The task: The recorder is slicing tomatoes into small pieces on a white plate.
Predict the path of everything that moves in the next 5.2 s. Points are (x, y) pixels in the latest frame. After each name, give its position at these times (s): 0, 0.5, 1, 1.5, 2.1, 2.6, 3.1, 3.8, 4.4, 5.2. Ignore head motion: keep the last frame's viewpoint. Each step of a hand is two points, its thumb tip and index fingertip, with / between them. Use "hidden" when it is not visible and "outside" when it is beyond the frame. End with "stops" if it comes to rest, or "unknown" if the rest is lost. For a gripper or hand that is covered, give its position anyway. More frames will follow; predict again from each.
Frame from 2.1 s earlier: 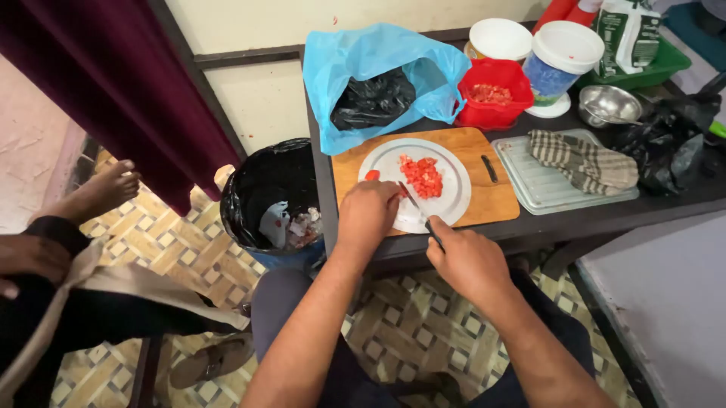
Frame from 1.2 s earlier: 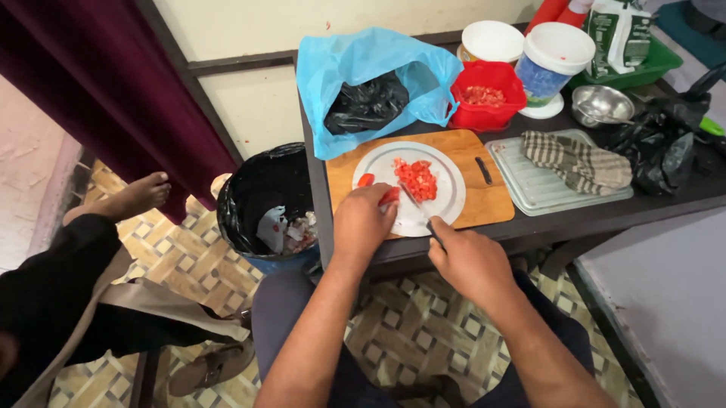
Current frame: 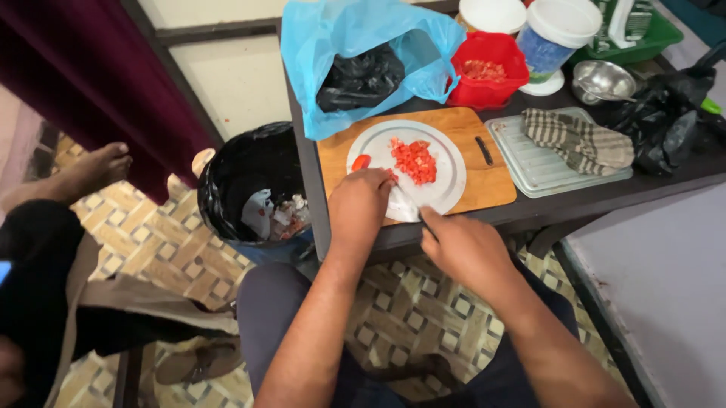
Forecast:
black-handled knife: (414, 211) (425, 204) (416, 202) (412, 206) (412, 215) (413, 209) (399, 197) (417, 206) (402, 207) (409, 210)
right hand: (424, 235)/(424, 211) (435, 233)/(436, 205) (425, 230)/(427, 205) (421, 237)/(423, 210) (426, 248)/(429, 222) (421, 238)/(426, 211) (405, 218)/(406, 196) (427, 239)/(430, 210) (409, 230)/(413, 208) (420, 242)/(424, 213)

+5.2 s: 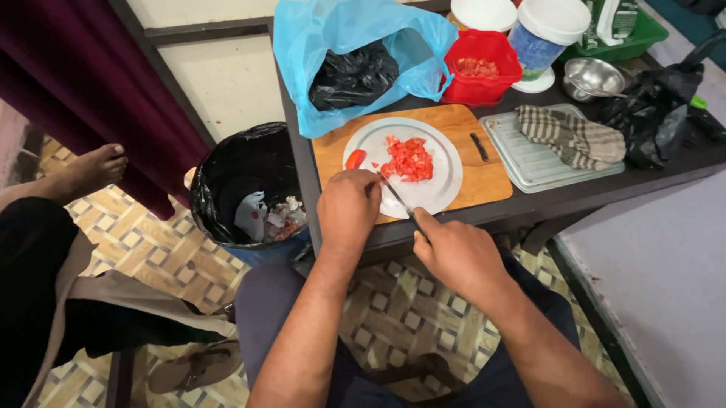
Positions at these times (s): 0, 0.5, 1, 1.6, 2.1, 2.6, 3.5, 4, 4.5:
black-handled knife: (406, 207) (408, 215) (407, 209) (401, 211) (435, 212) (409, 187) (413, 186) (423, 199) (459, 199)
tomato wedge: (355, 159) (355, 159) (355, 159) (355, 159) (355, 159) (362, 162) (373, 169) (374, 171) (395, 177)
left hand: (378, 184)/(377, 179) (375, 184)/(375, 181) (378, 185)/(374, 174) (378, 186)/(375, 175) (383, 174)/(384, 160) (356, 171)/(362, 151) (374, 179)/(372, 153) (376, 180)/(371, 154) (392, 188)/(388, 166)
right hand: (417, 240)/(420, 210) (426, 254)/(427, 227) (420, 240)/(422, 212) (413, 239)/(411, 212) (443, 252)/(448, 221) (415, 212)/(416, 184) (421, 212)/(422, 185) (438, 236)/(436, 204) (475, 226)/(469, 198)

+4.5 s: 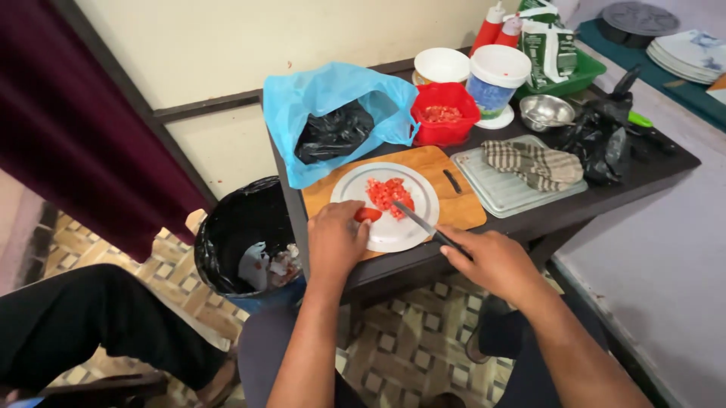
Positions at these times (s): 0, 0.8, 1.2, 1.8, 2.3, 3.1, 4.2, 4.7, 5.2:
black-handled knife: (428, 228) (410, 235) (400, 238) (386, 232) (387, 231) (400, 237) (393, 245) (383, 232) (383, 231)
right hand: (445, 251)/(437, 226) (424, 258)/(419, 232) (414, 263)/(410, 241) (399, 259)/(397, 234) (399, 254)/(393, 231) (417, 266)/(412, 238) (415, 273)/(407, 247) (393, 253)/(390, 230) (395, 253)/(392, 230)

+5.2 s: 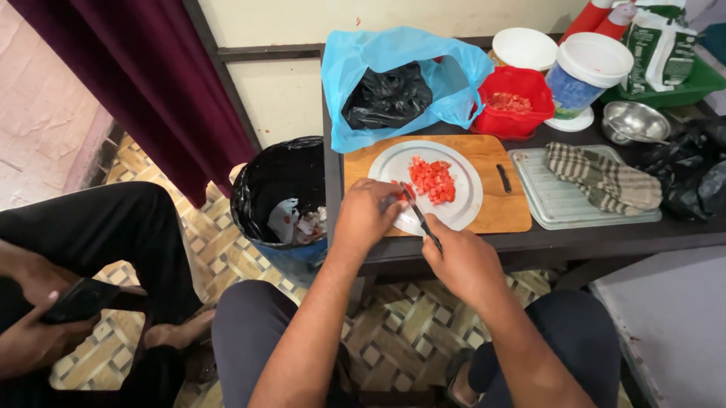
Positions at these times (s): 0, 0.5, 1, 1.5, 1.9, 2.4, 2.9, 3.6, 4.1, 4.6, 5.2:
black-handled knife: (420, 215) (421, 216) (415, 214) (414, 217) (435, 228) (436, 220) (428, 218) (430, 226) (425, 221) (417, 213) (435, 214)
left hand: (404, 206)/(400, 191) (401, 204)/(403, 190) (400, 206)/(397, 193) (398, 204)/(396, 192) (387, 203)/(394, 182) (401, 203)/(405, 189) stops
right hand: (427, 240)/(429, 217) (426, 239)/(430, 216) (418, 232)/(421, 209) (420, 242)/(421, 216) (445, 261)/(447, 233) (442, 246)/(446, 219) (436, 245)/(437, 219) (442, 263)/(442, 236) (432, 248)/(435, 223) (427, 235)/(426, 215) (442, 242)/(444, 216)

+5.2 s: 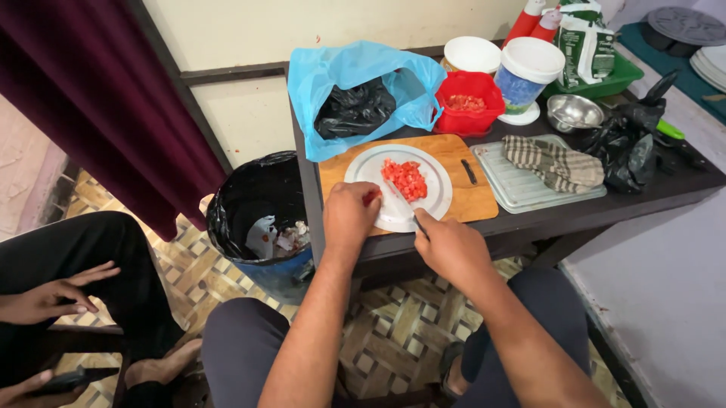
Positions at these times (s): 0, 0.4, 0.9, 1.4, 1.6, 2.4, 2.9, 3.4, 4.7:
black-handled knife: (410, 210) (406, 216) (391, 205) (419, 221) (407, 219) (404, 223) (410, 213) (398, 219) (411, 223)
right hand: (419, 235)/(418, 211) (415, 240)/(416, 216) (399, 224)/(399, 205) (426, 248)/(425, 224) (418, 245)/(417, 221) (413, 250)/(413, 227) (415, 238)/(420, 209) (406, 243)/(404, 218) (419, 242)/(418, 218)

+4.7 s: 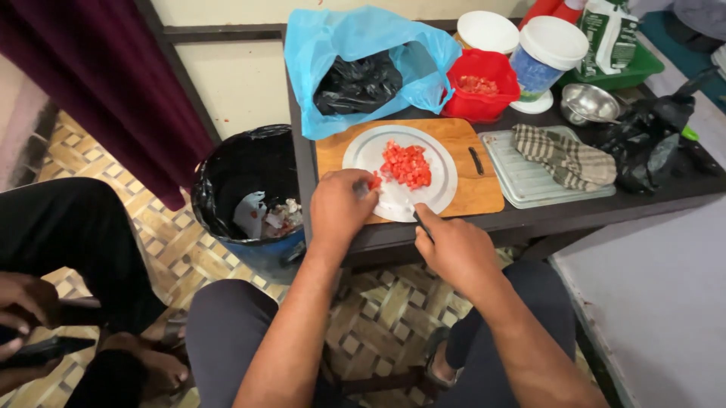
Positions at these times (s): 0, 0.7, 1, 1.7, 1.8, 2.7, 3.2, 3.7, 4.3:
black-handled knife: (412, 211) (391, 202) (405, 214) (399, 209) (399, 209) (390, 208) (427, 205) (439, 204) (459, 153)
left hand: (375, 192)/(371, 180) (374, 188)/(371, 182) (376, 187)/(373, 180) (371, 190)/(370, 181) (372, 190)/(369, 182) (370, 184)/(365, 187) (377, 172)/(378, 168) (367, 172)/(368, 159) (350, 173)/(352, 162)
right hand: (419, 232)/(419, 205) (401, 230)/(398, 201) (423, 250)/(423, 223) (409, 237)/(408, 209) (409, 235)/(407, 207) (398, 234)/(397, 207) (434, 235)/(438, 207) (441, 227)/(446, 202) (460, 176)/(466, 164)

